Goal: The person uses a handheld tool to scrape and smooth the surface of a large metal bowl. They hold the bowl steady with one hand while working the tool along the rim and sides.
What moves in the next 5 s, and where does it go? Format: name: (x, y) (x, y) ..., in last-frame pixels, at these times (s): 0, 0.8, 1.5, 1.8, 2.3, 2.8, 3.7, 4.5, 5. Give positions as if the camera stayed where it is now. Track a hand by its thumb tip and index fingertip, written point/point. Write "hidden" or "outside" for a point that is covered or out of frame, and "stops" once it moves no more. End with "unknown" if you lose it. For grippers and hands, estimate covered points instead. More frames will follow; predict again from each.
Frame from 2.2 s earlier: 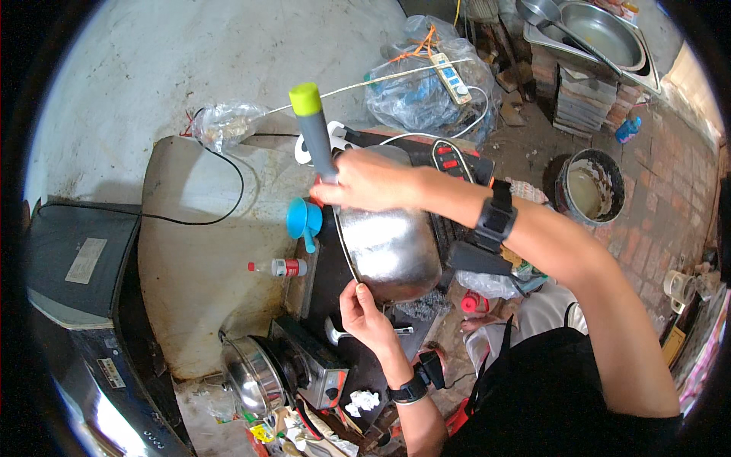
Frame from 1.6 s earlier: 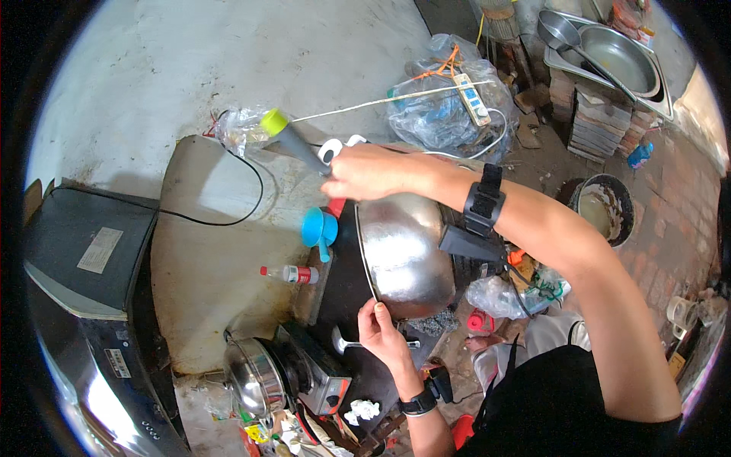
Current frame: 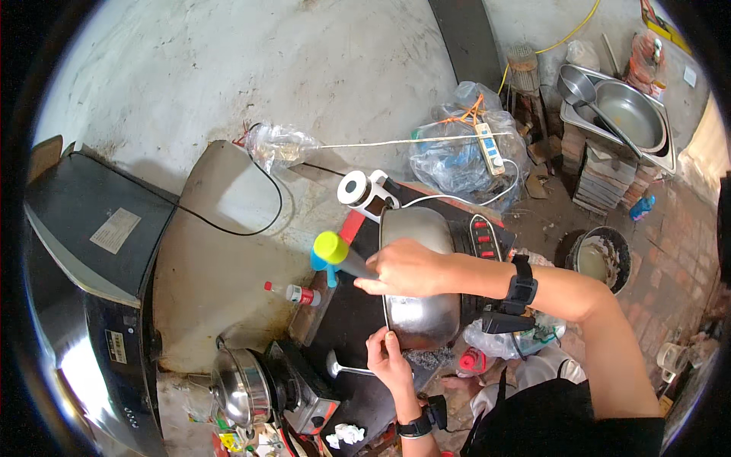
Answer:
knife with grey and green handle: (354, 265) (406, 260) (444, 273) (454, 339) (455, 320) (448, 314) (374, 308) (411, 292) (445, 257)
large steel electric pot with black base: (427, 280) (431, 275) (428, 265) (431, 259) (430, 259) (429, 259) (433, 260) (435, 257) (429, 262)
small white tissue: hidden hidden hidden (396, 314) (399, 303) (392, 291) (386, 270) hidden hidden
left hand: (388, 333)/(387, 328) (391, 319)/(390, 313) (401, 326)/(387, 317) (400, 323)/(383, 316) (396, 320)/(381, 311) (398, 320)/(384, 310) (404, 314)/(390, 310) (404, 311)/(389, 302) (400, 310)/(384, 304)
right hand: (359, 289)/(385, 278) (380, 295)/(395, 288) (398, 294)/(401, 288) (404, 328)/(412, 318) (399, 302)/(408, 297) (396, 308)/(409, 305) (377, 319)/(388, 309) (385, 298)/(400, 300) (402, 269)/(413, 275)

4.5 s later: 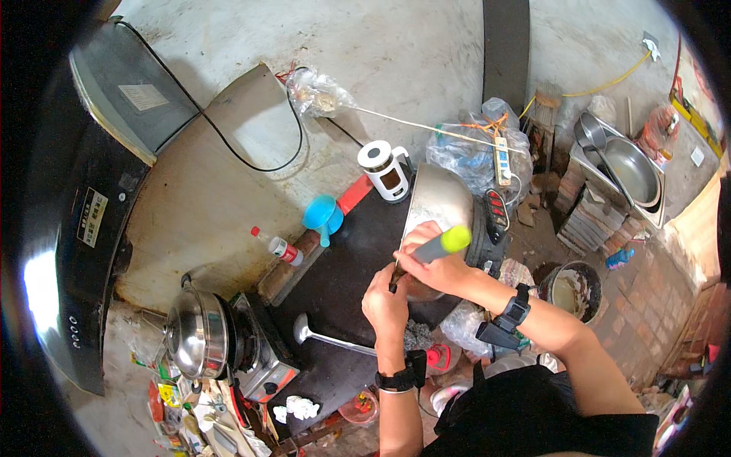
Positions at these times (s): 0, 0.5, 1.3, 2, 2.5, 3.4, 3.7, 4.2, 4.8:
knife with grey and green handle: (426, 252) (466, 226) (458, 231) (428, 265) (366, 185) (346, 188) (352, 174) (364, 173) (364, 188)
left hand: (406, 276)/(393, 264) (404, 274)/(390, 264) (393, 269)/(387, 266) (401, 273)/(387, 264) stops
right hand: (400, 253)/(414, 258) (424, 227)/(431, 237) (417, 229)/(424, 235) (394, 260)/(406, 255) (381, 222)/(402, 225) (388, 214)/(390, 217) (384, 208)/(392, 211) (390, 196)/(395, 198) (385, 216)/(391, 218)

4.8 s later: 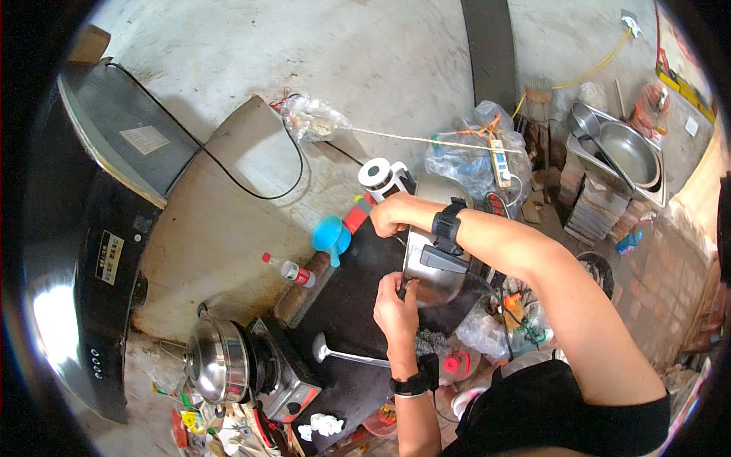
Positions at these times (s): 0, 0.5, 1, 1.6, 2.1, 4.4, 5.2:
knife with grey and green handle: (367, 207) (375, 177) (421, 171) (436, 170) (436, 179) (466, 310) (455, 311)
left hand: (414, 282)/(401, 278) (414, 282)/(400, 275) (420, 277)/(397, 248) (400, 277)/(395, 275) (405, 292)/(390, 284) (402, 306)/(390, 300) (401, 299)/(389, 290)
right hand: (390, 232)/(396, 234) (398, 204)/(403, 202) (402, 199)/(420, 213) (412, 193)/(430, 218) (412, 204)/(417, 222) (423, 296)/(418, 280) (418, 287)/(416, 273)

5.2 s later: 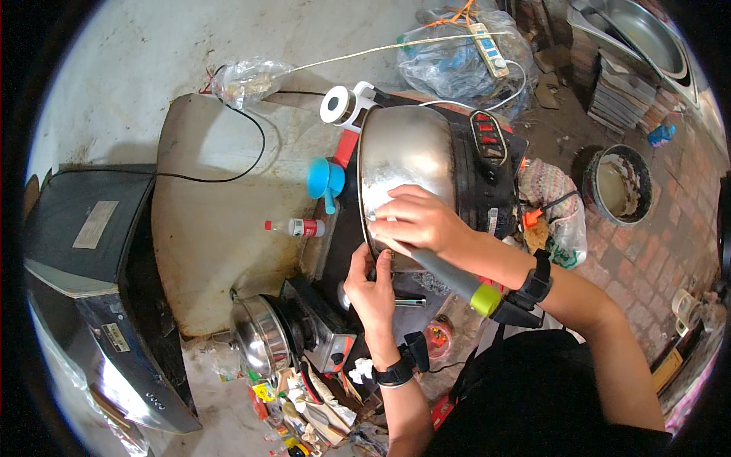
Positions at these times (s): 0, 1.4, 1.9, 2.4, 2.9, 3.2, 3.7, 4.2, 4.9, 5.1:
knife with grey and green handle: (440, 268) (439, 288) (436, 276) (435, 288) (441, 277) (443, 279) (441, 280) (440, 267) (440, 265) (444, 258)
small white tissue: (375, 217) (379, 233) (378, 235) (377, 236) (378, 224) (378, 227) (378, 224) hidden hidden hidden
right hand: (389, 247)/(381, 232) (394, 259)/(380, 246) (393, 250)/(382, 234) (395, 258)/(382, 248) (395, 249)/(383, 236) (392, 251)/(382, 237) (394, 251)/(382, 235) (393, 243)/(383, 227) (393, 239)/(378, 218) (390, 233)/(374, 213)

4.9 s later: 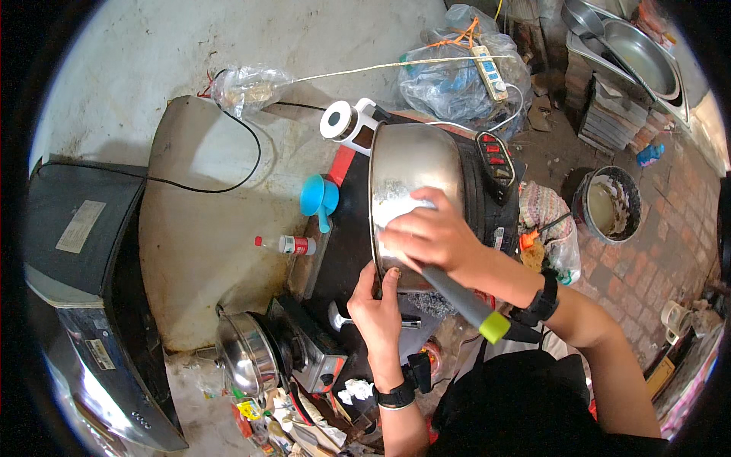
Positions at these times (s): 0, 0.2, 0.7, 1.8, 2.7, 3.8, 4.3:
knife with grey and green handle: (448, 288) (453, 281) (454, 215) (458, 225) (456, 226) (456, 242) (463, 233)
right hand: (400, 261)/(386, 239) (397, 254)/(383, 234) (398, 220)/(394, 223) (396, 224)/(392, 220) (395, 225)/(391, 222) (396, 238)/(391, 234) (398, 224)/(391, 220)

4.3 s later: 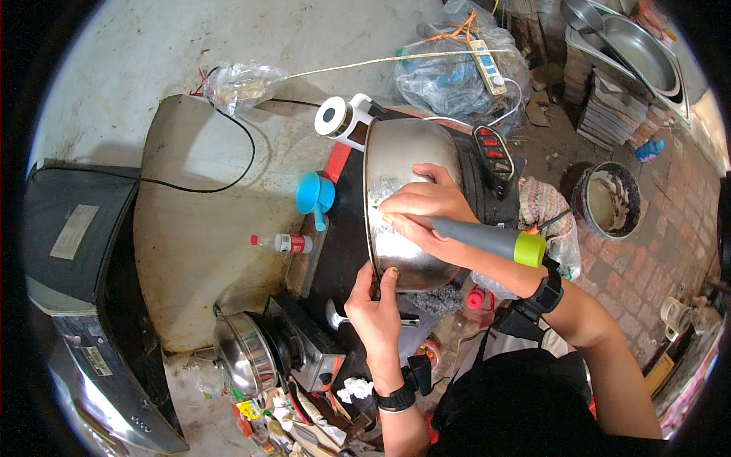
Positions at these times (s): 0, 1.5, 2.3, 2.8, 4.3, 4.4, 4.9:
knife with grey and green handle: (461, 232) (466, 192) (463, 242) (462, 252) (445, 189) (439, 170) (437, 173)
right hand: (394, 223)/(387, 219) (401, 191)/(399, 187) (395, 237)/(387, 231) (395, 242)/(387, 234) (382, 192)/(380, 186) (384, 182)/(382, 177) (375, 188)/(377, 181)

